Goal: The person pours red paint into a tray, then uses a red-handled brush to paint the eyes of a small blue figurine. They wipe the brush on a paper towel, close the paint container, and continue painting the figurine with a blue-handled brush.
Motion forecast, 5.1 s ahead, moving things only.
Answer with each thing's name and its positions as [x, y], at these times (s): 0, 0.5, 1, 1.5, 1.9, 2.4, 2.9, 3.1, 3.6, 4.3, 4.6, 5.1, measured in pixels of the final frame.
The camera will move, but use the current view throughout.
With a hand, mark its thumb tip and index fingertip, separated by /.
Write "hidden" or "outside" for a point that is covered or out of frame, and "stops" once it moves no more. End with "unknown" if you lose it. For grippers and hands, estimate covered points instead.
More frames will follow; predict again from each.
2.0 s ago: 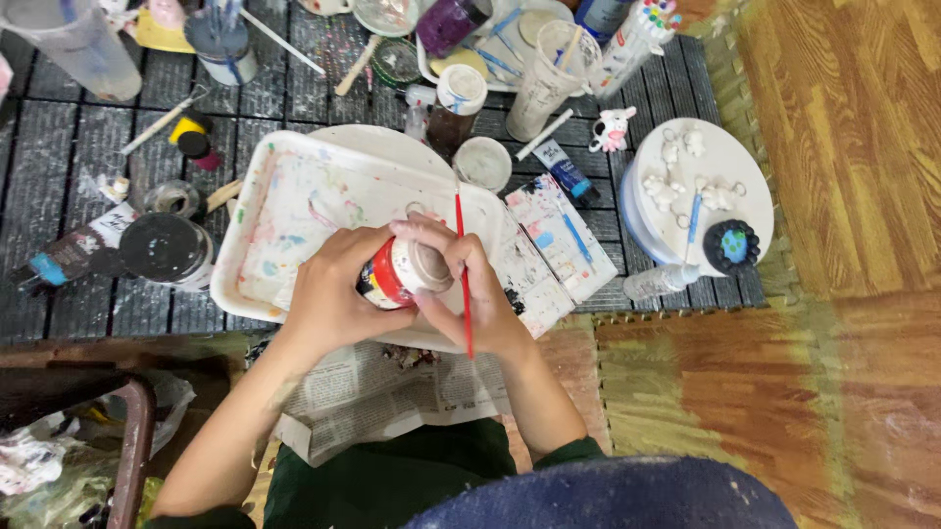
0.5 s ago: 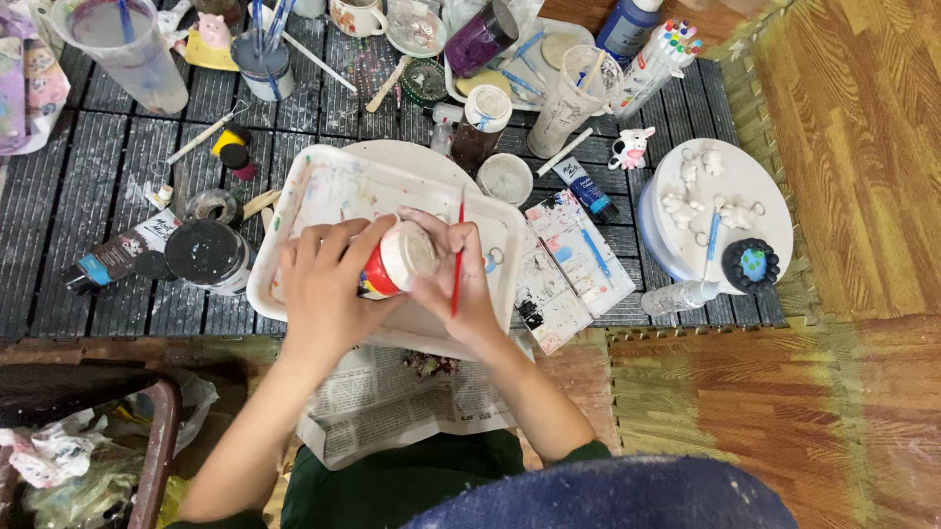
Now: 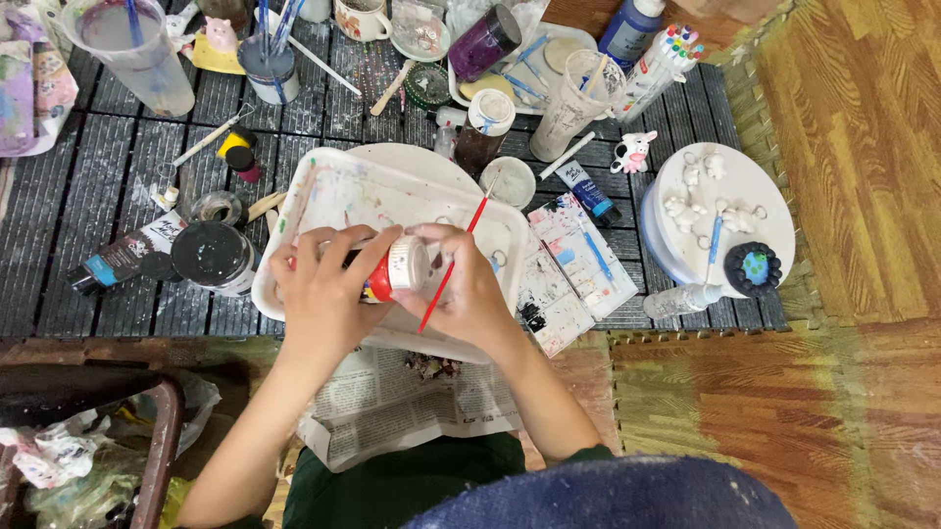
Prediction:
red paint bottle with white cap: [385, 270] [398, 246] [287, 151] [127, 143] [137, 126] [150, 106] [135, 113] [193, 130] stops
red-handled paintbrush: [456, 256] [455, 238] [440, 149] [314, 23] [306, 52] [298, 76] stops
pink figurine keychain: hidden hidden [459, 243] [459, 243] [459, 243] [459, 243] [459, 243] [459, 243] [463, 242] [456, 247] [455, 245] [436, 224]
left hand: [385, 302]/[394, 235] [399, 271]/[416, 208] [330, 188]/[283, 124] [173, 160]/[89, 127] [180, 153]/[101, 118] [175, 130]/[102, 82] [142, 145]/[120, 131] [175, 150]/[136, 122] [452, 263]/[470, 225] [446, 241]/[458, 228] [448, 239]/[459, 223] [437, 251]/[445, 207]
right hand: [402, 289]/[441, 250] [414, 248]/[447, 223] [410, 143]/[418, 145] [295, 34]/[308, 31] [302, 46]/[312, 45] [366, 121]/[367, 77] [522, 272]/[530, 249] [507, 273]/[513, 249] [517, 265]/[513, 245] [486, 285]/[492, 253] [480, 289]/[494, 246] [528, 297]/[531, 268]

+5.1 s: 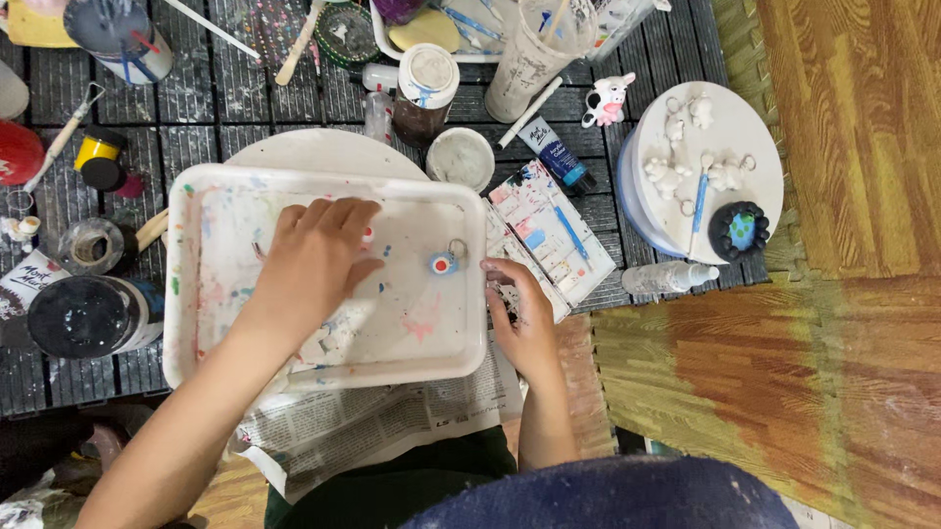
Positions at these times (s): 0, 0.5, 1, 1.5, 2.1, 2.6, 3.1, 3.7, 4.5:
blue figurine keychain: [443, 263] [443, 263] [445, 264] [440, 266] [438, 288] [428, 307] [416, 304] [405, 305] [353, 305]
left hand: [373, 261]/[373, 208] [422, 273]/[454, 239] [425, 279]/[455, 239] [434, 273]/[452, 239] [428, 307]/[438, 257] [423, 333]/[433, 285] [409, 328]/[419, 283] [397, 329]/[399, 281] [354, 326]/[340, 268]
right hand: [488, 293]/[489, 262] [478, 290]/[471, 267] [475, 288]/[468, 263] [468, 290]/[469, 256] [440, 316]/[456, 287] [436, 328]/[447, 294] [427, 323]/[435, 285] [413, 326]/[420, 288] [427, 307]/[429, 277]

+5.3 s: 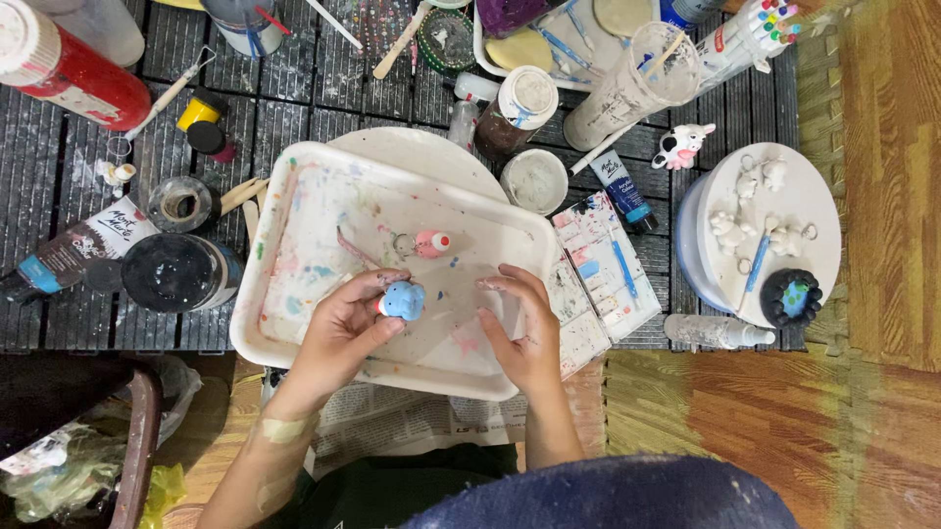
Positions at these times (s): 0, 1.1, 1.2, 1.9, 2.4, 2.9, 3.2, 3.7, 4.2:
blue figurine keychain: [401, 301] [404, 298] [403, 298] [406, 297] [406, 296] [407, 289] [407, 284] [401, 272] [400, 272]
left hand: [398, 322]/[401, 277] [401, 323]/[404, 280] [400, 323]/[403, 280] [401, 321]/[401, 277] [403, 321]/[403, 275] [407, 315]/[402, 271] [409, 307]/[404, 265] [403, 299]/[396, 255] [402, 297]/[396, 255]
right hand: [484, 310]/[491, 282] [409, 361]/[408, 308] [421, 360]/[413, 318] [429, 357]/[433, 313] [414, 369]/[420, 329] [414, 175]/[416, 147] [286, 65]/[249, 4] outside outside

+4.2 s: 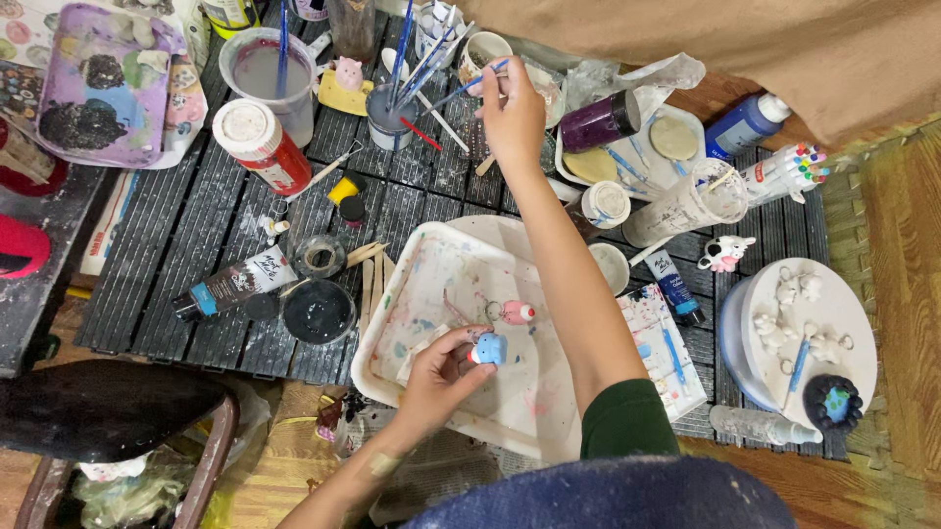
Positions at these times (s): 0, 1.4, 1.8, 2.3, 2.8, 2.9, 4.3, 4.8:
blue figurine keychain: [488, 348] [477, 350] [480, 360] [482, 363] [482, 368] [479, 366] [494, 387] [496, 389]
blue-handled paintbrush: [470, 82] [744, 486] [716, 434] [709, 400] [704, 400] [713, 407] [569, 451] [574, 452]
left hand: [488, 371]/[486, 333] [473, 362]/[479, 343] [476, 372]/[485, 344] [479, 378]/[485, 347] [477, 381]/[486, 352] [476, 379]/[483, 351] [489, 401]/[502, 372] [490, 404]/[504, 373]
right hand: [486, 71]/[489, 72] [751, 482]/[744, 475] [724, 432]/[719, 431] [717, 399]/[722, 397] [707, 397]/[707, 392] [717, 401]/[713, 394] [558, 445]/[561, 432] [560, 446]/[564, 435]

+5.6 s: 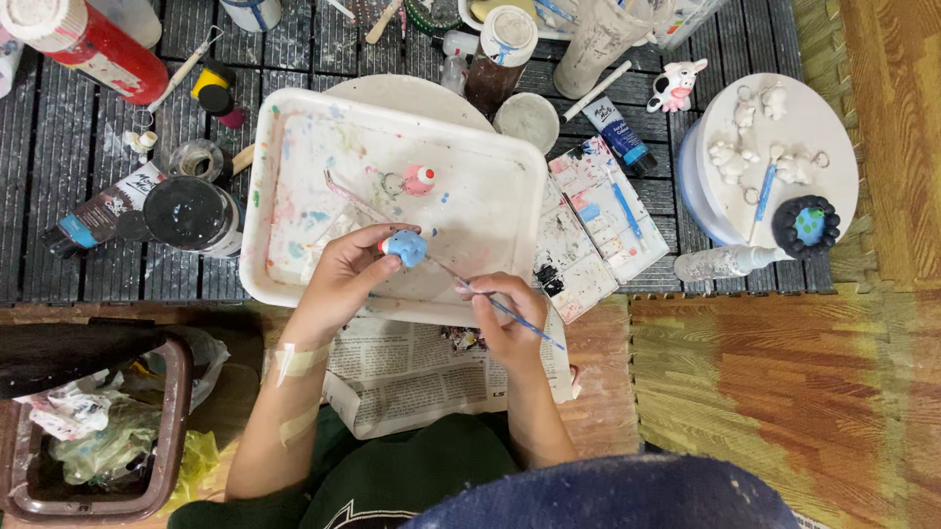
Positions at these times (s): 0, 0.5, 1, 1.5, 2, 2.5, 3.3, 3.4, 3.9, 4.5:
blue-handled paintbrush: [496, 301] [496, 300] [493, 304] [488, 306] [496, 297] [489, 300] [494, 299] [493, 304] [498, 290] [512, 290]
right hand: [480, 295]/[480, 286] [482, 295]/[483, 285] [476, 298]/[476, 292] [473, 300]/[472, 295] [481, 292]/[481, 283] [472, 290]/[472, 280] [477, 294]/[476, 286] [474, 295]/[473, 286] [485, 285]/[483, 278] [496, 284]/[496, 278]

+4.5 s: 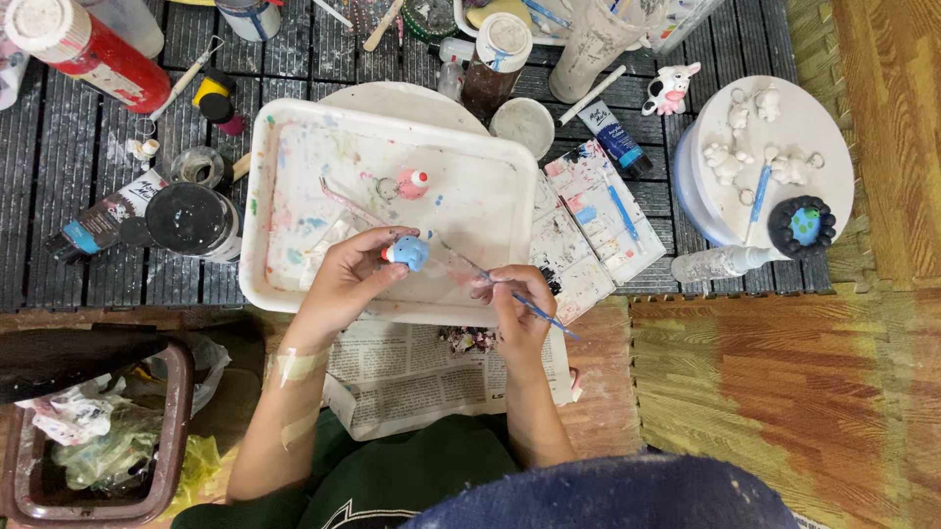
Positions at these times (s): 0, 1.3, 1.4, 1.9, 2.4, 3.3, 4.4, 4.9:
blue-handled paintbrush: [512, 291] [492, 295] [494, 299] [498, 297] [501, 298] [651, 272] [665, 272] [543, 296]
right hand: [496, 285]/[496, 280] [479, 288]/[477, 279] [479, 291]/[475, 284] [483, 287]/[480, 282] [491, 292]/[486, 290] [647, 263]/[649, 258] [655, 262]/[659, 258] [531, 286]/[535, 283]

